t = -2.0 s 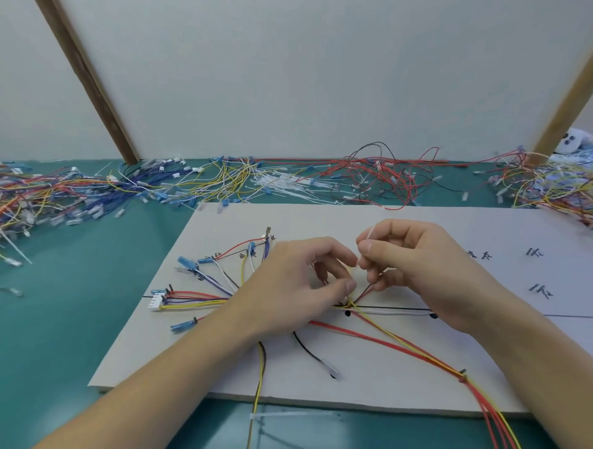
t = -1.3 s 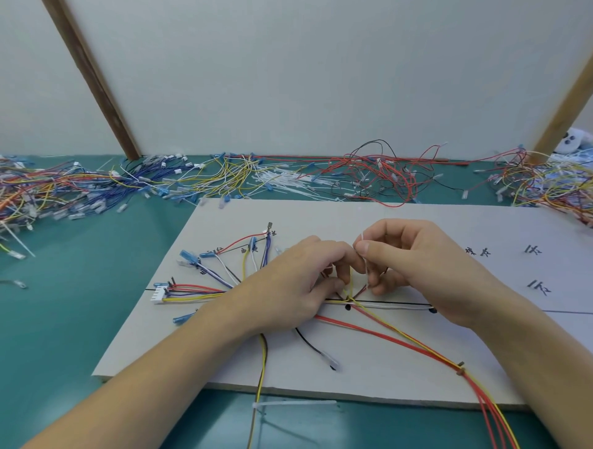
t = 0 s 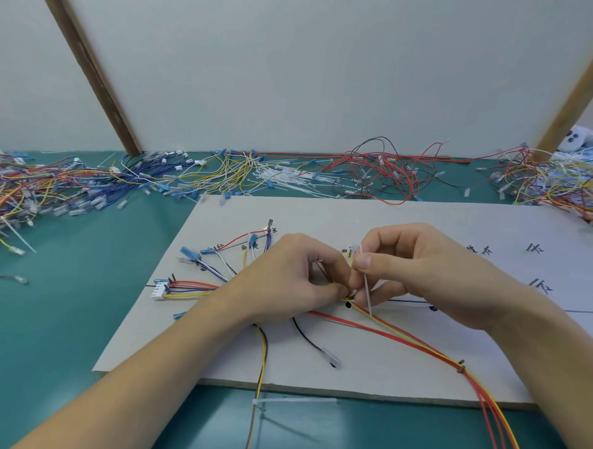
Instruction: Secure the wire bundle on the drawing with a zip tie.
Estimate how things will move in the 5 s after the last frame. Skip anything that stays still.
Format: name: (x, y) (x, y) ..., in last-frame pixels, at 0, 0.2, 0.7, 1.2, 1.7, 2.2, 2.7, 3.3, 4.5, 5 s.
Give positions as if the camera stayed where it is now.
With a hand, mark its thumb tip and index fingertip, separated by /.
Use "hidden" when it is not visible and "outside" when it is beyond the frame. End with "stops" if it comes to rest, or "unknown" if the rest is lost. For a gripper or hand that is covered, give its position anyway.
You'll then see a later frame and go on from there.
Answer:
white zip tie: (366, 280) (367, 288) (373, 283) (366, 279) (361, 254) (359, 260) (349, 271) (361, 247) (347, 274) (346, 277)
left hand: (341, 287)/(351, 291) (338, 287)/(357, 290) (347, 306)/(360, 285) (343, 299)/(354, 282) (348, 300)/(346, 289) (348, 301)/(349, 290) (350, 298)/(347, 295) (349, 303)/(341, 270) (327, 296)/(335, 294) (326, 298)/(347, 308)
right hand: (358, 261)/(363, 274) (354, 275)/(362, 286) (361, 262)/(366, 275) (358, 266)/(362, 277) (362, 246)/(351, 238) (359, 240)/(345, 240) (356, 250)/(348, 250) (366, 238)/(359, 230) (349, 273)/(341, 270) (348, 288)/(335, 272)

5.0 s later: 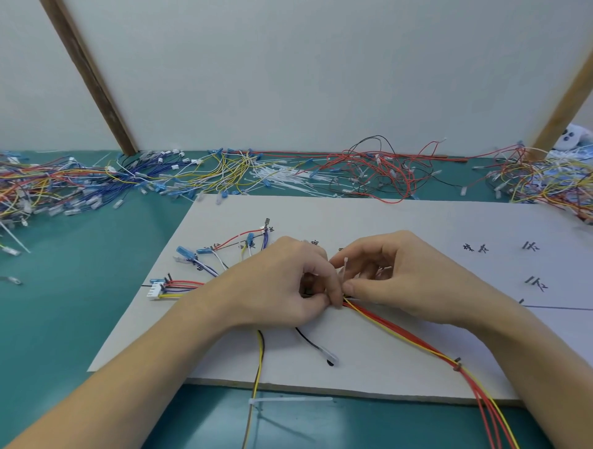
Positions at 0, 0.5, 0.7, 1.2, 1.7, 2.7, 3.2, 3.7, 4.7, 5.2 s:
white zip tie: (343, 276) (345, 279) (344, 280) (347, 284) (343, 280) (337, 285) (338, 286) (347, 277) (338, 288) (337, 288)
left hand: (323, 297)/(344, 307) (342, 327)/(343, 307) (342, 324)/(342, 308) (343, 291)/(335, 295) (336, 284)/(340, 287) (339, 270)/(311, 259) (340, 259)/(325, 237) (355, 280)/(347, 274) (274, 201)/(291, 213) (265, 201)/(269, 202)
right hand: (345, 287)/(332, 271) (349, 303)/(334, 283) (348, 305)/(333, 281) (347, 298)/(332, 283) (345, 275)/(329, 281) (344, 282)/(334, 274) (346, 271)/(342, 275) stops

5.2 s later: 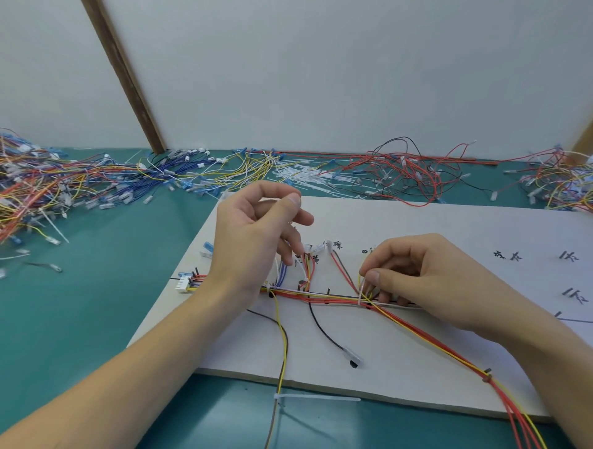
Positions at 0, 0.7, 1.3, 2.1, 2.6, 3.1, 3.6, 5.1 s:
white zip tie: (361, 290) (373, 268) (368, 252) (334, 262) (331, 264) (316, 262) (322, 286) (321, 289)
left hand: (292, 200)/(296, 201) (348, 345)/(348, 334) (321, 308)/(317, 305) (322, 298)/(324, 291) (319, 295)/(322, 293) (319, 296)/(323, 291) (325, 313)/(320, 311) (329, 333)/(329, 319)
right hand: (370, 276)/(366, 279) (383, 258)/(374, 250) (367, 227)/(360, 215) (343, 232)/(332, 227) (346, 233)/(331, 228) (329, 263)/(316, 260) (327, 280)/(319, 264) (331, 273)/(320, 272)

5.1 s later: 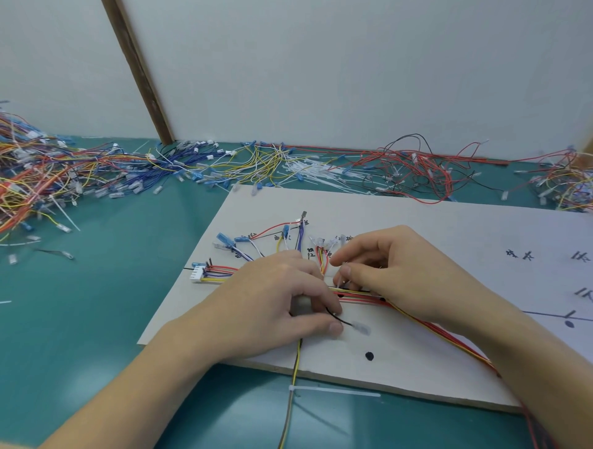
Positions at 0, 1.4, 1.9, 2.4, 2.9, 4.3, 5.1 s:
left hand: (345, 325)/(343, 312) (335, 300)/(351, 295) (344, 282)/(335, 274) (333, 283)/(348, 274) (331, 283)/(346, 274) (339, 278)/(335, 271) (334, 277)/(334, 275)
right hand: (345, 267)/(334, 266) (346, 272)/(333, 266) (343, 275)/(332, 264) (343, 276)/(337, 271) (341, 276)/(335, 274) (338, 268)/(340, 271) (339, 256)/(340, 263)

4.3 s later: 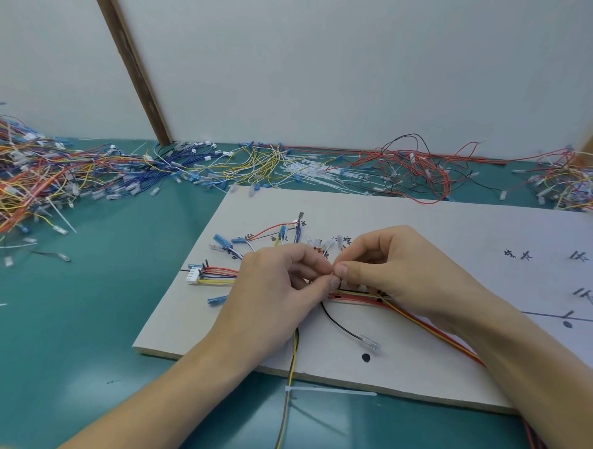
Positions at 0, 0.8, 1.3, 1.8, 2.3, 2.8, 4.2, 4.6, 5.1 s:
white zip tie: (334, 278) (336, 279) (338, 282) (335, 269) (333, 270) (337, 272) (343, 281) (344, 269) (342, 268)
left hand: (336, 279)/(332, 272) (331, 278)/(330, 276) (340, 273)/(338, 280) (337, 281)/(336, 285) (335, 279)/(341, 283) (338, 284)/(335, 289) (351, 283)/(340, 287) (345, 275)/(338, 280) (342, 275)/(338, 277)
right hand: (335, 269)/(336, 272) (336, 257)/(337, 264) (338, 259)/(341, 268) (336, 250)/(335, 251) (335, 259)/(338, 266) (341, 251)/(339, 258) (363, 184)/(361, 187) (334, 181)/(332, 184) (345, 168)/(350, 175)

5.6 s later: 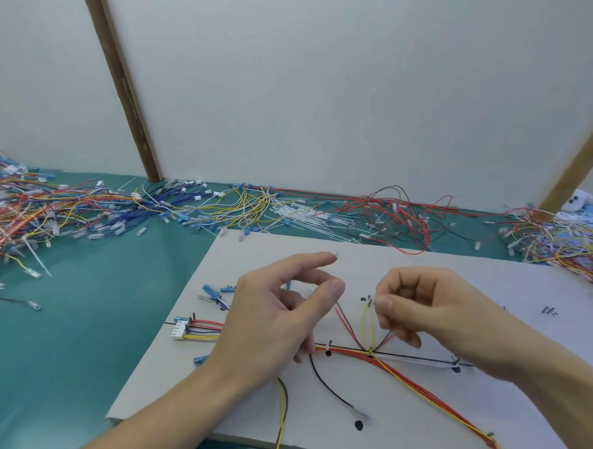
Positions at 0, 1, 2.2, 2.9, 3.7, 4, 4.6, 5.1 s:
white zip tie: (363, 294) (384, 325) (379, 307) (367, 327) (373, 325) (375, 328) (374, 331) (363, 342)
multicolored wire bundle: (354, 353) (354, 353) (354, 353) (357, 353) (358, 354) (358, 354) (358, 354) (370, 360)
left hand: (335, 285)/(335, 256) (374, 288)/(374, 280) (362, 337)/(379, 334) (357, 354)/(363, 344) (354, 355)/(378, 347) (356, 357)/(375, 352) (378, 374)/(380, 362) (386, 380)/(383, 368)
right hand: (377, 303)/(382, 316) (378, 312)/(379, 326) (380, 302)/(377, 303) (368, 313)/(365, 317) (369, 319)/(373, 333) (370, 312)/(369, 324) (373, 320)/(364, 319) (367, 339)/(363, 339)

